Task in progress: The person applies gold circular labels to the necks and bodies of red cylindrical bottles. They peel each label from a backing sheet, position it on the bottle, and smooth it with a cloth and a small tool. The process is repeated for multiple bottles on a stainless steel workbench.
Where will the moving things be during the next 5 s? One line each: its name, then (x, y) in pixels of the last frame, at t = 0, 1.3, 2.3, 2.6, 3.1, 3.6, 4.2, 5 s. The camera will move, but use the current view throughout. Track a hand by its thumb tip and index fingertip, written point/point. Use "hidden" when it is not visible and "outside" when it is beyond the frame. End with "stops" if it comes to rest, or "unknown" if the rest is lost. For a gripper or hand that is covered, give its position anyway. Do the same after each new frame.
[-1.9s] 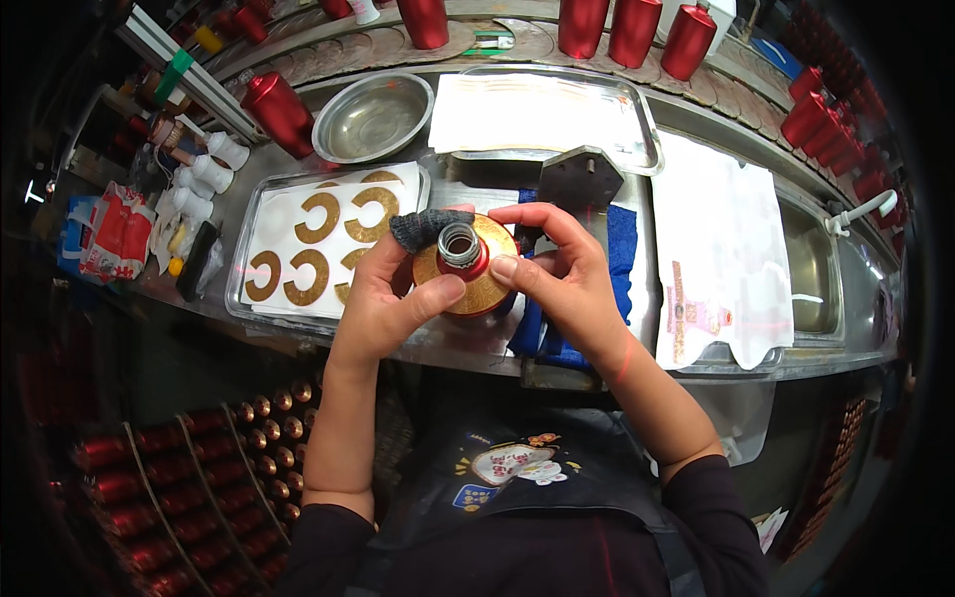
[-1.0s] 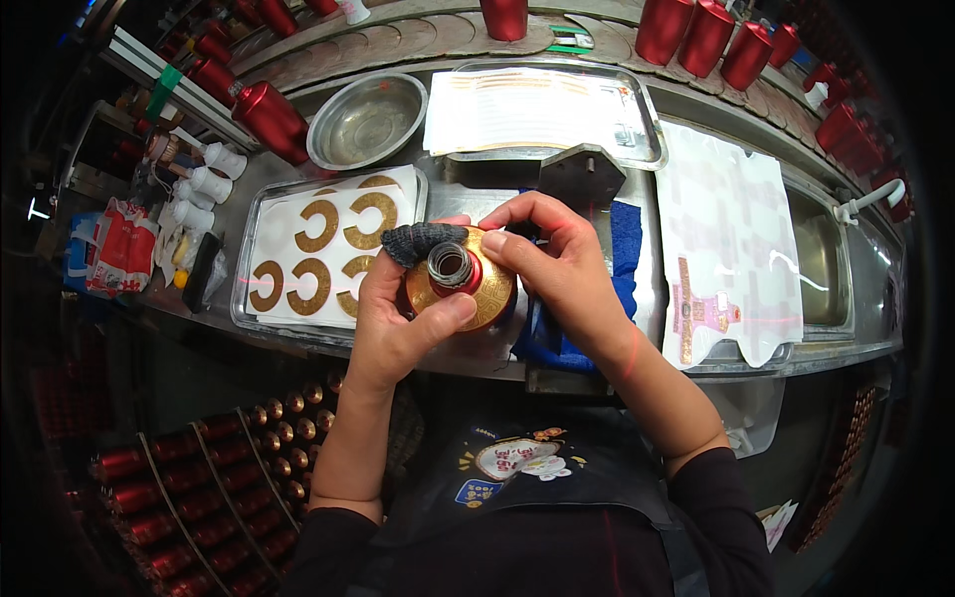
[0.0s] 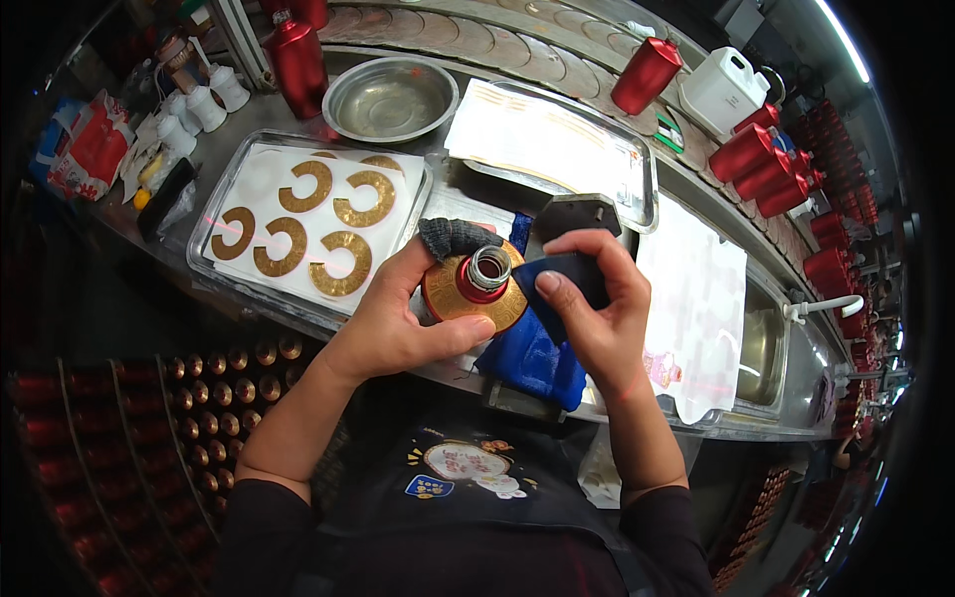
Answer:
red bottle with gold shoulder label: (473, 294) (499, 274) (499, 279) (500, 278) (508, 272) (489, 267) (464, 280) (466, 291)
dark blue scraper card: (558, 291) (506, 310) (524, 322) (527, 321) (523, 316) (446, 340) (547, 312) (535, 242)
left hand: (486, 332)/(488, 233) (520, 310)/(479, 237) (505, 325)/(478, 235) (515, 322)/(479, 232) (512, 321)/(479, 234) (508, 311)/(464, 243) (492, 329)/(449, 244) (480, 355)/(454, 238)
right hand: (540, 282)/(553, 255) (522, 333)/(502, 324) (515, 318)/(513, 309) (515, 318)/(517, 306) (513, 324)/(511, 311) (468, 360)/(445, 348) (524, 310)/(534, 287) (519, 233)/(523, 213)

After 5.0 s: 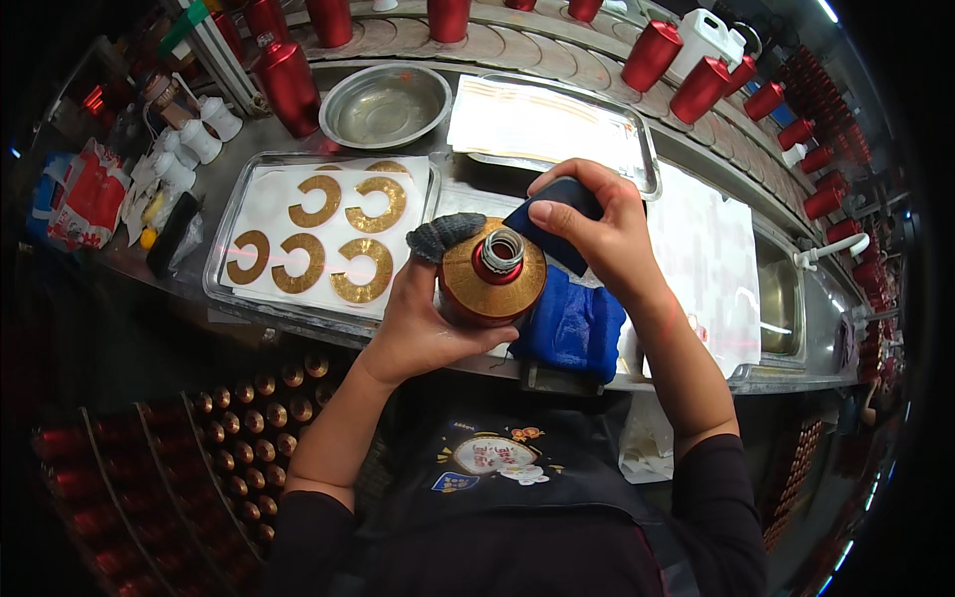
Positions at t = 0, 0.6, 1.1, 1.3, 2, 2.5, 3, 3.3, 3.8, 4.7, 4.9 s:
red bottle with gold shoulder label: (489, 281) (493, 276) (496, 262) (493, 259) (601, 289) (597, 284) (598, 277) (591, 281) (597, 289) stops
dark blue scraper card: (552, 221) (546, 199) (525, 344) (519, 355) (629, 375) (609, 375) (625, 375) (625, 378) (672, 343) (747, 235) (735, 332)
thin gold label strip: hidden hidden hidden hidden hidden hidden hidden hidden hidden (709, 174) (699, 261)
left hand: (513, 340)/(472, 229) (507, 338)/(479, 226) (521, 297)/(481, 231) (520, 305)/(480, 227) (626, 255)/(555, 219) (610, 278)/(552, 217) (629, 293)/(565, 222) (483, 184)/(457, 176) (455, 85)/(431, 73) (730, 148)/(727, 116) (689, 247)/(675, 212)
right hand: (535, 215)/(536, 196) (520, 199)/(517, 177) (528, 338)/(516, 340) (515, 362)/(507, 337) (575, 375)/(624, 322) (583, 377)/(611, 328) (593, 375)/(628, 329) (593, 378)/(620, 331) (647, 334)/(660, 306) (722, 173)/(709, 140) (713, 282)/(706, 289)

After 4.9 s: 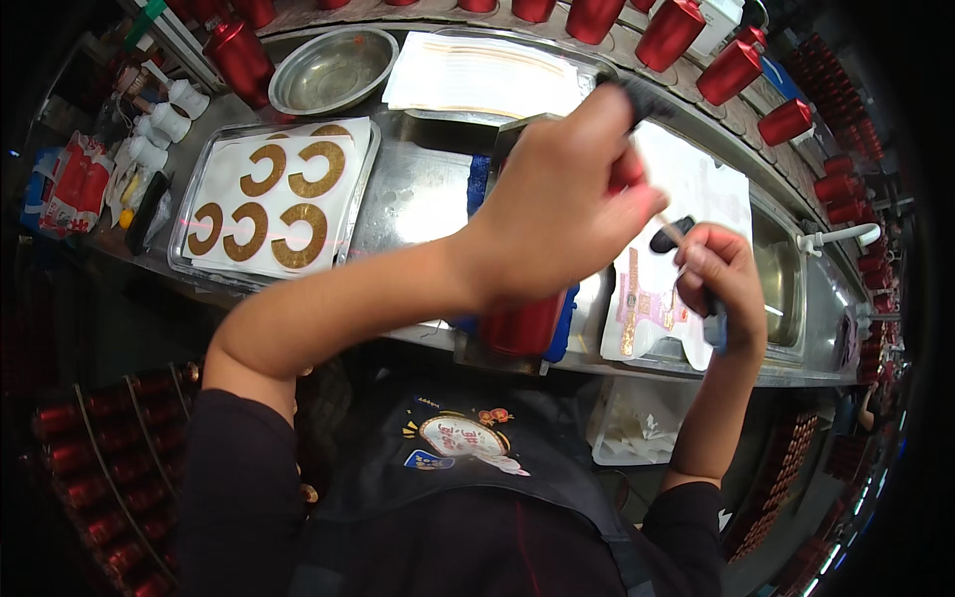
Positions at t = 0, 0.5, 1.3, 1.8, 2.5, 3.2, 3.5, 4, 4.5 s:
dark blue scraper card: (715, 319) (593, 402) (601, 414) (598, 417) (594, 410) (593, 404) (593, 402) (584, 399) (594, 424)
thin gold label strip: (667, 227) (533, 340) (542, 337) (537, 337) (538, 337) (539, 333) (541, 334) (537, 334) (530, 338)
left hand: (648, 208)/(628, 163) (487, 325)/(470, 275) (507, 319)/(474, 222) (495, 317)/(470, 228) (498, 323)/(473, 239) (474, 358)/(483, 334) (479, 357)/(496, 333) (518, 345)/(533, 326) (473, 356)/(482, 320)
right hand: (689, 256)/(682, 263) (571, 348)/(583, 355) (584, 343)/(591, 355) stops

